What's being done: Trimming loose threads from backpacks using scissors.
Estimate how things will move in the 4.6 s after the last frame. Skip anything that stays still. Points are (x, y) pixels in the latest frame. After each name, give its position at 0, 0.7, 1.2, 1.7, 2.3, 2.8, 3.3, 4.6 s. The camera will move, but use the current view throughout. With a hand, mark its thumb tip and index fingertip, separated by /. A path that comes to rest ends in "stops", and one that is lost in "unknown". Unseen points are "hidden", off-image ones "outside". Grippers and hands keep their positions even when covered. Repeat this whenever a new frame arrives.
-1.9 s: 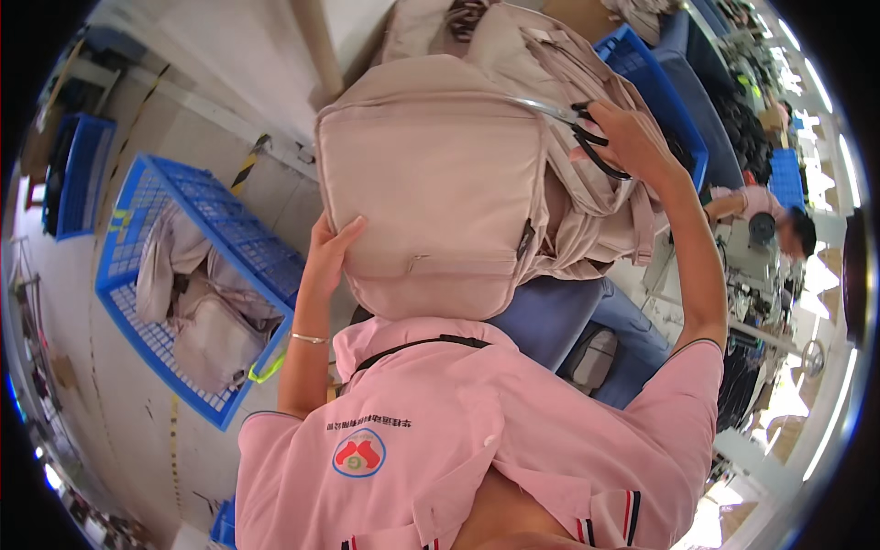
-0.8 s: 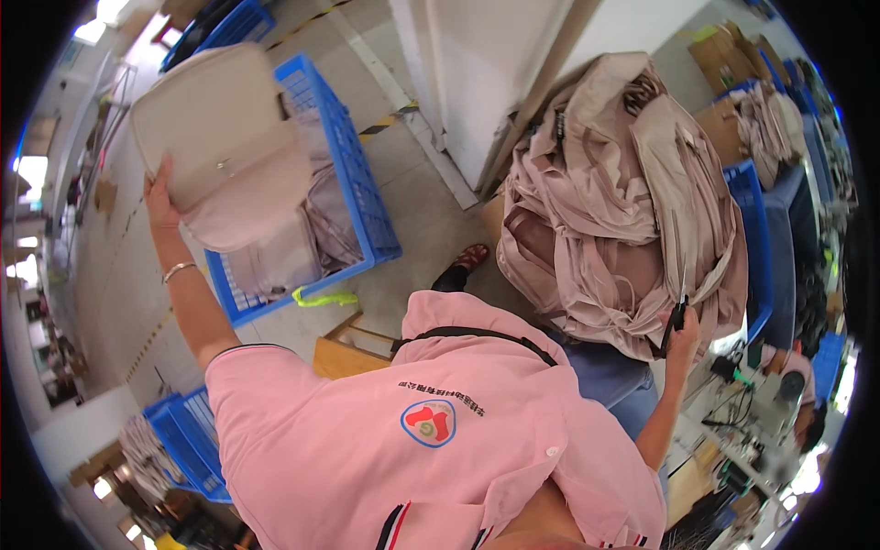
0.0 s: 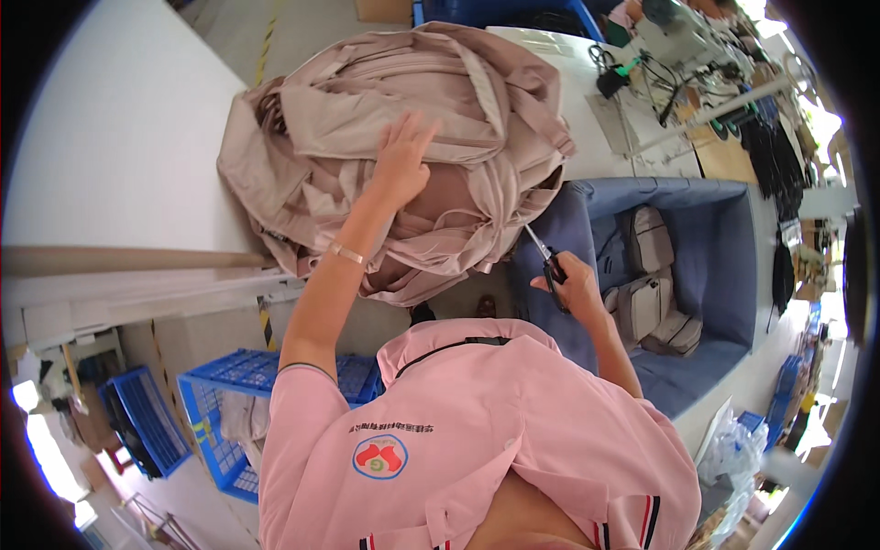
black-handled metal scissors: (549, 258) (598, 228) (542, 220) (551, 236) (533, 193) (528, 247) (503, 237) (514, 213)
beige-pink backpack: (395, 103) (382, 130) (422, 217) (433, 234) (429, 235) (412, 229) (413, 229) (405, 228)
left hand: (422, 158)/(434, 128) (238, 107)/(248, 103) (380, 188)/(376, 171) (471, 149)/(466, 144) (469, 166)/(466, 162) (428, 147)/(426, 146) (427, 153)/(426, 151) (428, 133)/(429, 117)
right hand: (533, 283)/(561, 272) (574, 235)/(571, 231) (524, 240)/(531, 242) (532, 259)/(547, 258) (526, 197)/(501, 205) (521, 273)/(548, 253) (488, 270)/(526, 258) (496, 233)/(523, 234)

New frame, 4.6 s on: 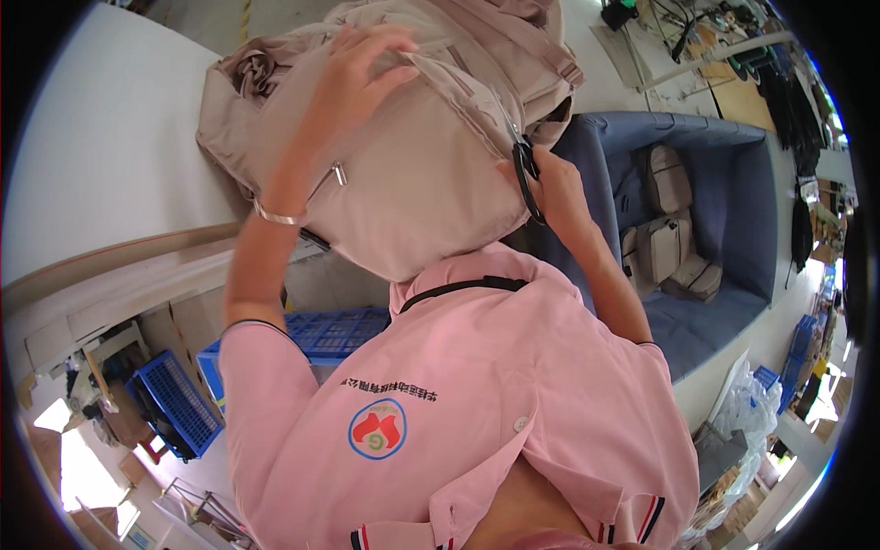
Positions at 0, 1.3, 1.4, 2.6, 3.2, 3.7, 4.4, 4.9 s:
black-handled metal scissors: (518, 147) (618, 149) (623, 154) (492, 131) (486, 145) (497, 129) (515, 141) (477, 183)
beige-pink backpack: (399, 172) (395, 170) (398, 173) (380, 191) (383, 191) (393, 179) (394, 172) (316, 378)
left hand: (409, 66)/(408, 49) (179, 206)/(182, 189) (192, 182)/(198, 164) (327, 116)/(342, 113) (337, 119)/(349, 117) (361, 92)/(370, 82) (360, 252)/(362, 244) (321, 455)/(314, 445)
right hand: (500, 169)/(530, 169) (588, 168)/(591, 164) (588, 169)/(599, 161) (493, 177)/(525, 129) (496, 187)/(525, 149) (488, 162)/(512, 143) (493, 162)/(495, 157) (471, 200)/(477, 202)

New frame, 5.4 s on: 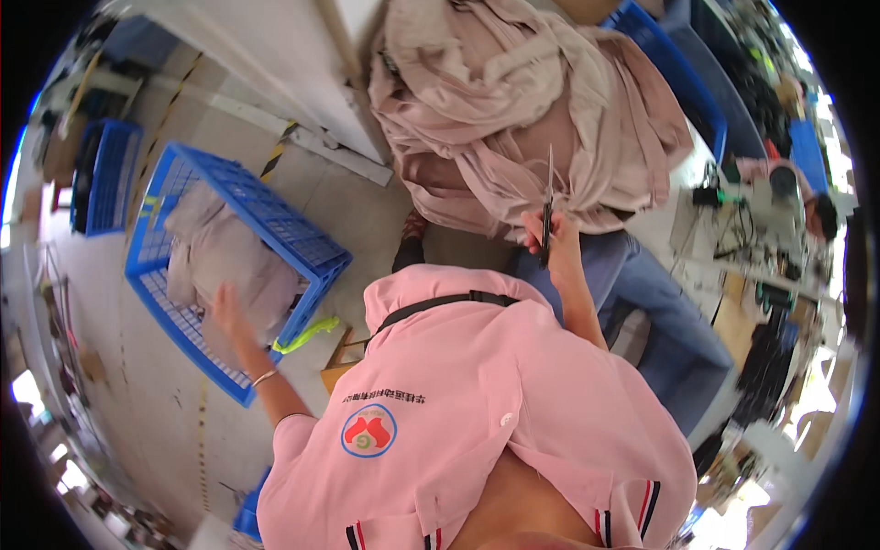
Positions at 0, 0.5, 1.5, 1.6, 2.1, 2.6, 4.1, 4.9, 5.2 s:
black-handled metal scissors: (547, 209) (585, 278) (647, 249) (675, 249) (503, 250) (581, 206) (564, 210) (558, 188) (552, 188)
beige-pink backpack: (467, 76) (477, 84) (603, 215) (630, 234) (542, 154) (486, 165) (550, 160) (546, 130) (542, 123)
left hand: (227, 286)/(223, 282) (498, 113)/(496, 77) (534, 281)/(533, 264) (547, 273)/(547, 227) (394, 201)/(454, 177) (381, 199)/(380, 186) (535, 113)/(535, 110) (532, 116)/(525, 111) (531, 112)/(524, 108)
right hand: (526, 216)/(530, 220) (565, 274)/(564, 283) (605, 246)/(612, 235) (621, 245)/(638, 236) (495, 281)/(504, 257) (561, 201)/(564, 203) (544, 215)/(568, 211) (547, 217)/(577, 207) (540, 216)/(570, 214)

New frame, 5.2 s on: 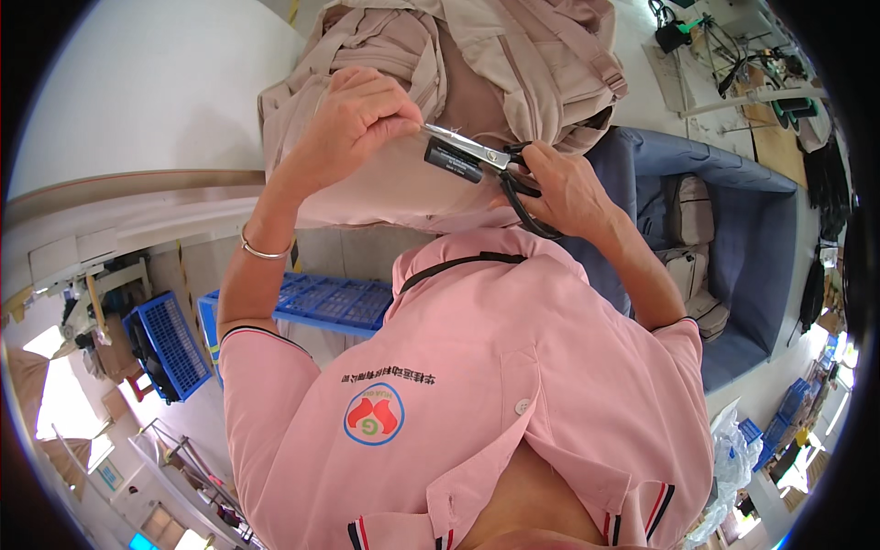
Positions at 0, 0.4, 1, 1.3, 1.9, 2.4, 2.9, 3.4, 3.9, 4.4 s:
black-handled metal scissors: (499, 161) (509, 129) (513, 125) (516, 135) (583, 162) (540, 117) (582, 136) (487, 81) (491, 102) (540, 93)
beige-pink backpack: (392, 172) (399, 169) (400, 161) (396, 171) (363, 212) (368, 215) (426, 160) (430, 155) (427, 141) (438, 142)
left hand: (412, 126)/(404, 126) (405, 119)/(411, 98) (328, 207)/(308, 208) (411, 228)/(412, 214) (281, 260)/(286, 254) (297, 120)/(294, 113) (438, 65)/(438, 59) (480, 44)/(465, 40) (459, 77)/(470, 66) (468, 77)/(468, 73)
right hand: (503, 198)/(534, 173) (500, 166)/(530, 145) (490, 140)/(497, 134) (491, 152)/(499, 144) (553, 172)/(558, 166) (517, 144)/(537, 122) (553, 153)/(569, 151) (484, 102)/(504, 93) (498, 119)/(514, 111) (510, 111)/(526, 107)

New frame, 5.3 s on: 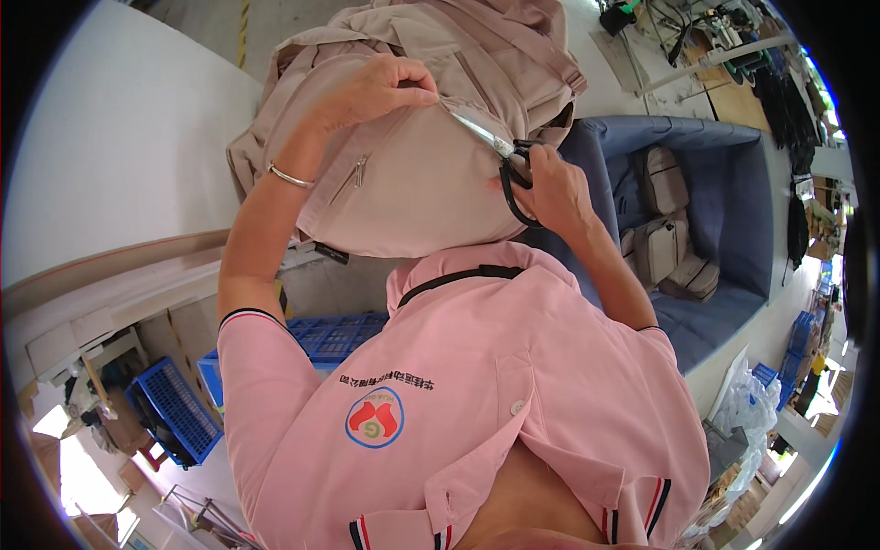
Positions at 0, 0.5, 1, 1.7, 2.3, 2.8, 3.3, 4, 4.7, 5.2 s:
black-handled metal scissors: (506, 151) (507, 147) (508, 151) (509, 147) (515, 157) (505, 190) (479, 207) (538, 198) (587, 185) (580, 172)
beige-pink backpack: (410, 172) (394, 169) (384, 172) (371, 160) (369, 221) (313, 414) (282, 492) (297, 411) stops
beige-pink backpack: hidden hidden hidden hidden hidden (317, 137) (317, 137) (317, 137) (286, 127) (336, 121)
left hand: (432, 101)/(427, 99) (434, 100)/(425, 101) (435, 103)/(428, 103) (297, 207)/(274, 205) (345, 238)/(346, 232) (333, 417)/(349, 427) (286, 535)/(293, 534) (418, 139)/(397, 98) (289, 95)/(268, 86) (365, 152)/(338, 137)
right hand: (494, 187)/(533, 163) (494, 175)/(534, 155) (495, 179)/(532, 167) (495, 170)/(532, 164) (493, 165)/(519, 170) (489, 193)/(499, 206) (466, 223)/(479, 207) (521, 221)/(549, 219) (573, 197)/(578, 205) (570, 189)/(572, 196)

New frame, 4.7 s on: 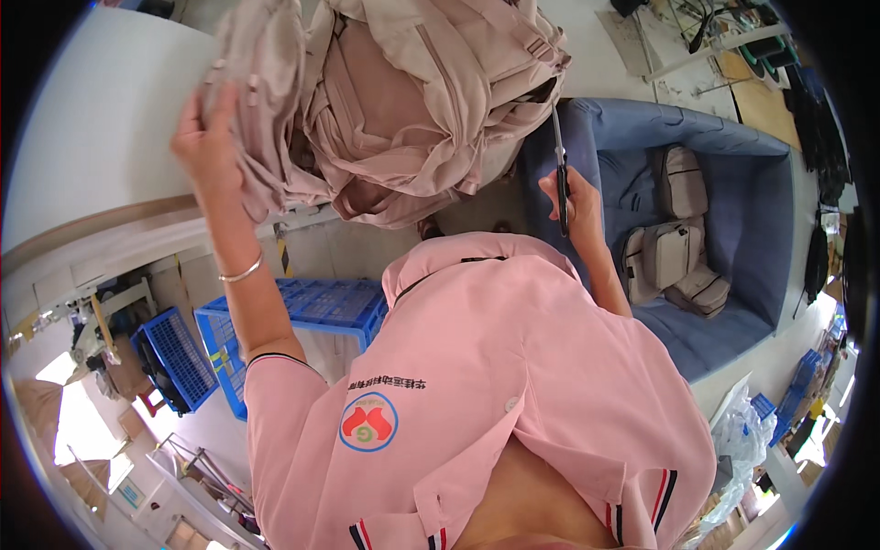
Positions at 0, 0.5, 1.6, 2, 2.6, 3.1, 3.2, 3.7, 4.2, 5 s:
black-handled metal scissors: (561, 168) (548, 152) (538, 169) (535, 172) (508, 96) (512, 151) (505, 157) (486, 152) (478, 154) (479, 142)
beige-pink backpack: (261, 103) (293, 98) (416, 133) (414, 132) (401, 133) (393, 124) (393, 125) (387, 127) (383, 128) (393, 129)
left hand: (234, 84)/(223, 75) (274, 132)/(258, 119) (420, 106)/(428, 90) (501, 75)/(503, 75) (480, 72)/(481, 61) (441, 58)/(440, 55) (436, 59)/(437, 53) (425, 63)/(426, 57) (417, 65)/(419, 61) (392, 48)/(400, 21)
right hand: (541, 180)/(550, 189) (532, 169)/(540, 178) (511, 188)/(523, 180) (511, 181)/(526, 177) (472, 116)/(504, 126) (484, 174)/(523, 166) (480, 184)/(522, 174) (464, 183)/(502, 174) (458, 183)/(495, 176) (465, 160)/(490, 159)

